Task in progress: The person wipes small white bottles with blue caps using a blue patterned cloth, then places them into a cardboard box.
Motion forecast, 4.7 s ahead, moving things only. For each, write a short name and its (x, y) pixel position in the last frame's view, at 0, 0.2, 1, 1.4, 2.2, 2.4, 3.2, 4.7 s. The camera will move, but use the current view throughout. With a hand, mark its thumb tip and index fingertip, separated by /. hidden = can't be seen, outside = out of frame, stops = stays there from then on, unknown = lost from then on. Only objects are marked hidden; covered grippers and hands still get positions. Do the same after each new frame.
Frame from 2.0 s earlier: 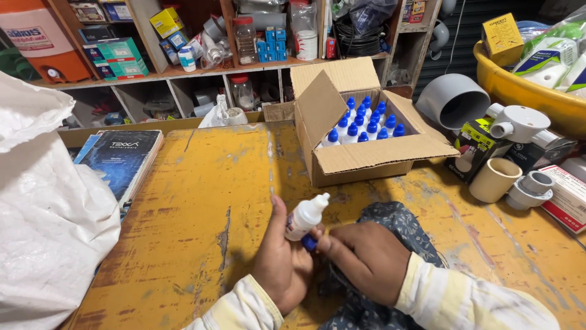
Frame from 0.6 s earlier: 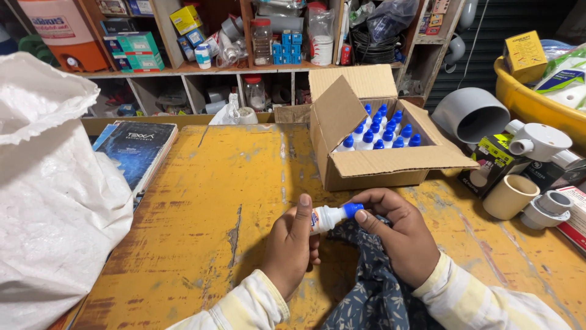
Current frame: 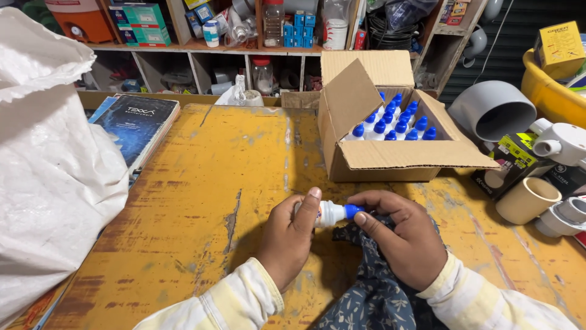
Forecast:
left hand: (315, 192)/(320, 218) (313, 190)/(320, 218) (316, 192)/(318, 216) (314, 192)/(316, 216) (313, 193)/(320, 219) (311, 193)/(319, 218) (312, 193)/(319, 218) (324, 200)/(321, 219)
right hand: (359, 216)/(350, 200) (358, 215)/(350, 203) (355, 214)/(347, 209) (348, 228)/(344, 209) (348, 230)/(345, 210) (341, 233)/(340, 201) (351, 218)/(345, 205) (356, 214)/(357, 217)

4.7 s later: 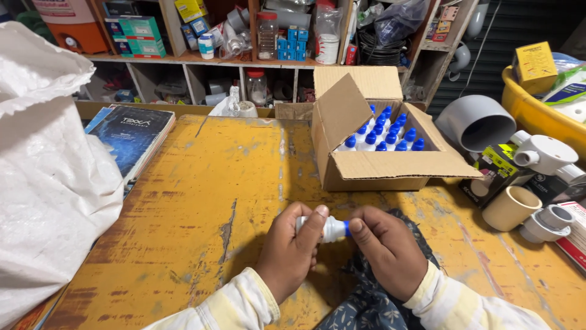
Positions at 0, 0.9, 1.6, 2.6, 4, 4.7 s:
small white plastic bottle: (320, 229) (295, 192) (460, 112) hidden hidden hidden
blue bottle cap: (349, 228) (311, 167) (469, 92) hidden hidden hidden
blue patterned cloth: (374, 295) (452, 252) stops
cardboard box of bottles: (377, 144) (377, 144) (377, 144) (377, 144) (333, 173) (318, 170)
left hand: (324, 212)/(321, 230) (291, 192)/(291, 189) (465, 116)/(457, 95) (440, 102)/(431, 84) (269, 194)/(281, 164) (268, 161)/(253, 142)
right hand: (354, 225)/(355, 228) (357, 221)/(354, 222) (339, 264)/(344, 255) (352, 264)/(349, 259) (402, 221)/(418, 205) (389, 171)/(411, 143)

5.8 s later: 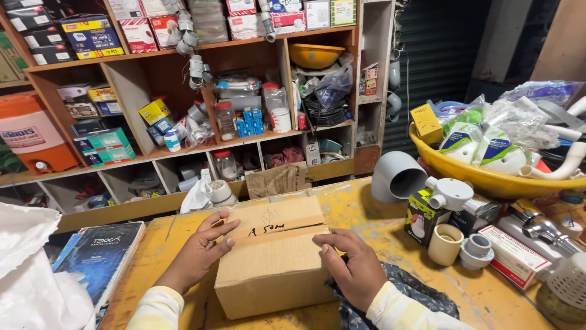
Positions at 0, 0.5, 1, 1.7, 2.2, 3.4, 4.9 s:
blue patterned cloth: (399, 293) (399, 293) (399, 293) (399, 293) (383, 273) (509, 326) hidden
cardboard box of bottles: (274, 252) (315, 228) (319, 223) (306, 223) (301, 220) (321, 218) (392, 178)
large gray PVC elbow pipe: (398, 176) (398, 176) (398, 176) (398, 176) (397, 169) (423, 278) (382, 288)
left hand: (232, 242)/(239, 223) (285, 238)/(274, 225) (330, 259)/(311, 236) (326, 264)/(320, 237) (323, 262)/(314, 233) (331, 256)/(328, 229) (396, 212)/(406, 182)
right hand: (327, 250)/(320, 240) (333, 253)/(335, 241) (347, 266)/(352, 240) (362, 243)/(356, 224) (375, 181)/(382, 168) (508, 296)/(508, 293) (450, 306)/(448, 305)

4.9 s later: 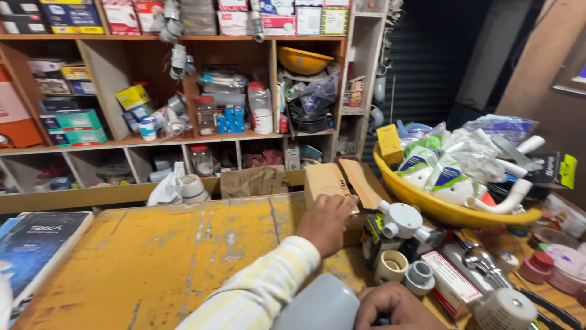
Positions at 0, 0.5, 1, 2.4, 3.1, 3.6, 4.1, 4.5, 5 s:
blue patterned cloth: hidden hidden hidden (368, 325) outside (261, 299) (271, 269) (266, 287) (252, 278)
cardboard box of bottles: (343, 197) (348, 198) (336, 198) (345, 212) (349, 216) stops
large gray PVC elbow pipe: (320, 307) (329, 303) hidden (379, 175) stops
left hand: (342, 231)/(355, 203) (337, 236)/(325, 196) (336, 240)/(317, 196) (324, 218)/(308, 213) outside (234, 306)/(274, 301) (223, 288)/(252, 269) (227, 284)/(256, 276) (223, 299)/(244, 271)

